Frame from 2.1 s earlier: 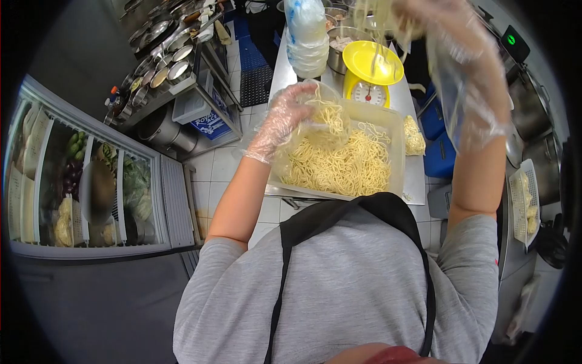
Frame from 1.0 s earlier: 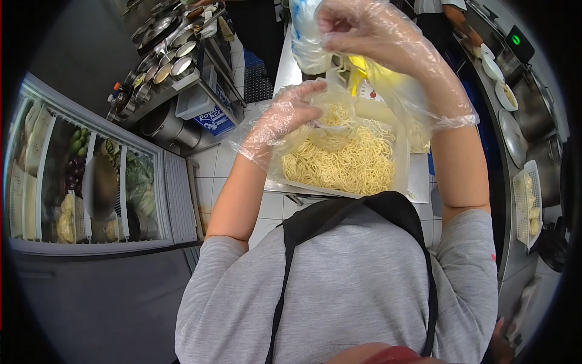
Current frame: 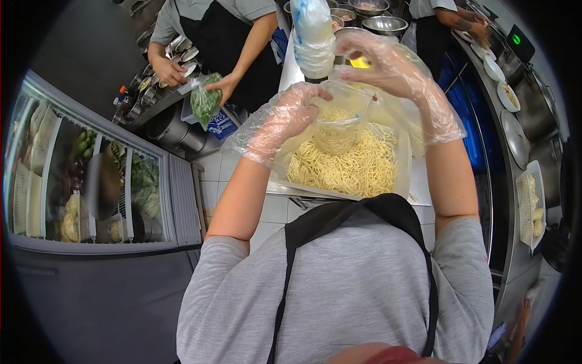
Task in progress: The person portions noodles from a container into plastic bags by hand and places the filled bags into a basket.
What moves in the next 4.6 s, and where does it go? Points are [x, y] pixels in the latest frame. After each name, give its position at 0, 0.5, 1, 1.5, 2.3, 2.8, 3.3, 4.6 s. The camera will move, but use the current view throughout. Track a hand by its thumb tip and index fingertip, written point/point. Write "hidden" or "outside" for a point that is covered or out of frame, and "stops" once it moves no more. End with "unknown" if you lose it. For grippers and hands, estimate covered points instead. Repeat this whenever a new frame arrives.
clear plastic bag of noodles: [339, 121] [381, 84] [372, 55] [382, 50] [389, 52] stops
left hand: [311, 111]/[324, 93] [375, 48]/[378, 37] [395, 25]/[392, 21] [387, 23]/[388, 17] [386, 36]/[376, 18] [383, 40]/[376, 24] [351, 107]/[344, 80] [340, 143]/[342, 134]
right hand: [346, 72]/[347, 53] [356, 166]/[360, 138] [357, 167]/[358, 135] [358, 165]/[361, 134] [359, 166]/[362, 134] [356, 168]/[358, 135] [362, 166]/[362, 138] [382, 149]/[379, 136]

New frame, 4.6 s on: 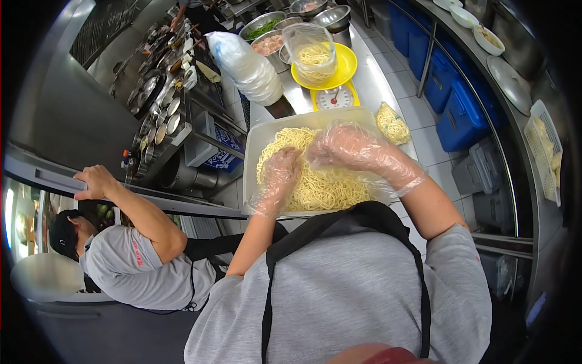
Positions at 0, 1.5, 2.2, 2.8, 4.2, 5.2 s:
clear plastic bag of noodles: [312, 56] [302, 57] [310, 60] [319, 58] [289, 155] [289, 176]
left hand: [300, 163]/[300, 153] [293, 51]/[291, 27] [302, 47]/[291, 30] [314, 58]/[305, 31] [265, 155]/[261, 145] [256, 213]/[262, 116]
right hand: [323, 165]/[316, 152] outside [320, 92]/[324, 87] [339, 181]/[333, 155] [336, 126]/[339, 111] [288, 177]/[281, 170]

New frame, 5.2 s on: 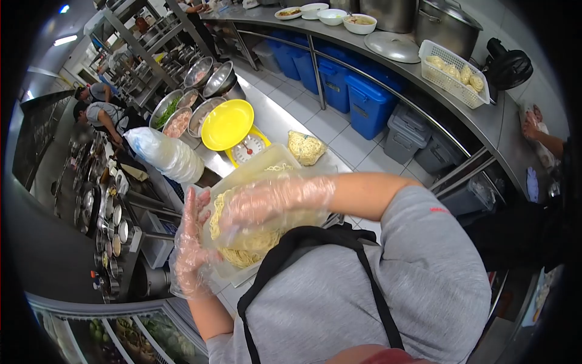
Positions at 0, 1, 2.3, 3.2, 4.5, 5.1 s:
clear plastic bag of noodles: [235, 226] [248, 217] [250, 206] [231, 203] [229, 226] [232, 220]
left hand: [223, 266]/[193, 188] [266, 204]/[264, 187] [234, 187]/[237, 173] [229, 175]/[221, 164] [220, 224]/[216, 224] [203, 210]/[206, 212]
right hand: [234, 227]/[226, 224] [237, 190]/[234, 192] [238, 166]/[225, 162] [195, 178]/[186, 168] [230, 210]/[221, 202] [216, 210]/[215, 207]

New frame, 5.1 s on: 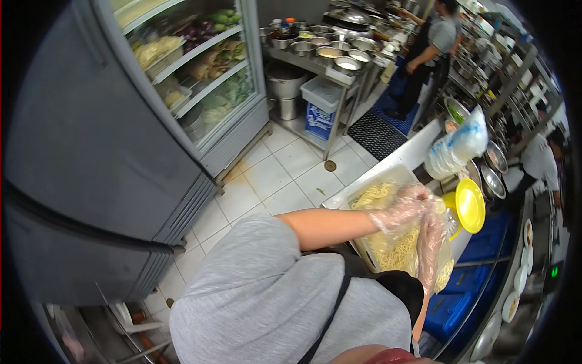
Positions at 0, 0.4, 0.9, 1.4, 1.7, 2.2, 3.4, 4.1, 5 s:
clear plastic bag of noodles: [416, 227] [410, 247] [410, 255] [410, 250] [410, 250] [409, 252] [435, 252] hidden hidden
left hand: [430, 201]/[427, 203] [417, 241]/[416, 233] [419, 246]/[421, 240] [420, 235]/[424, 231] [422, 240]/[422, 235] [421, 237]/[423, 232] [420, 227]/[423, 220] [413, 231]/[415, 225] [482, 145]/[488, 142]
right hand: [426, 213]/[424, 208] [429, 235]/[424, 236] [423, 246]/[424, 241] [420, 241]/[423, 241] [421, 241]/[424, 243] [419, 241]/[420, 241] [433, 265]/[446, 258] [500, 317]/[503, 314] [416, 249]/[412, 249]

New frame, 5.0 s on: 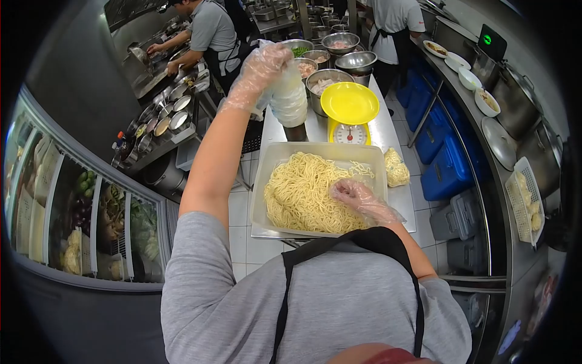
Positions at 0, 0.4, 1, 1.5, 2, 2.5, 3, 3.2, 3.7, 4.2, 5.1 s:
clear plastic bag with blue print: [280, 66] [270, 18] [344, 139] [331, 140] [292, 139] [268, 151] [263, 149] [265, 147] [270, 148] stops
left hand: [287, 64]/[289, 55] outside [301, 103]/[277, 89] [298, 154]/[316, 147] [266, 158]/[275, 135] [267, 177]/[255, 158] [263, 176]/[249, 157] [264, 175]/[251, 157] [267, 176]/[255, 156] stops
right hand: [333, 194]/[335, 195] [335, 188]/[337, 181] [362, 129]/[366, 125] [352, 148]/[359, 139] [348, 200]/[342, 180] [308, 180]/[310, 153] [323, 174]/[313, 156] [348, 190]/[335, 175] [339, 196]/[335, 166] [337, 206]/[332, 189] [324, 217]/[322, 195]

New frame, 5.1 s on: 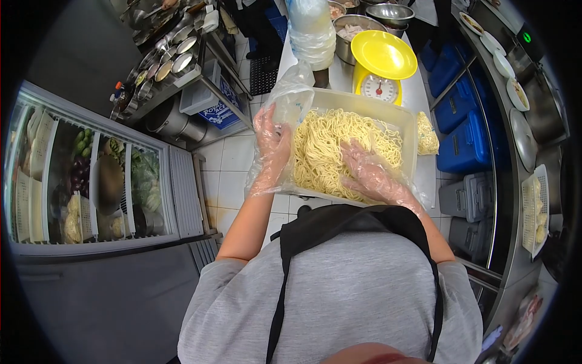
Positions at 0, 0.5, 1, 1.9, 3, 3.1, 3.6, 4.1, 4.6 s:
pile of loose yellow noodles: [341, 152] [338, 153] [337, 155] [337, 148] [336, 153] [335, 151] [335, 152] [331, 148] [329, 153]
right hand: [346, 180]/[345, 153] [357, 175]/[357, 142] [357, 149]/[356, 119] [383, 119]/[384, 96] [368, 174]/[362, 142] [359, 186]/[356, 145] [379, 155]/[371, 127] [347, 187]/[336, 145] [346, 138]/[341, 109]

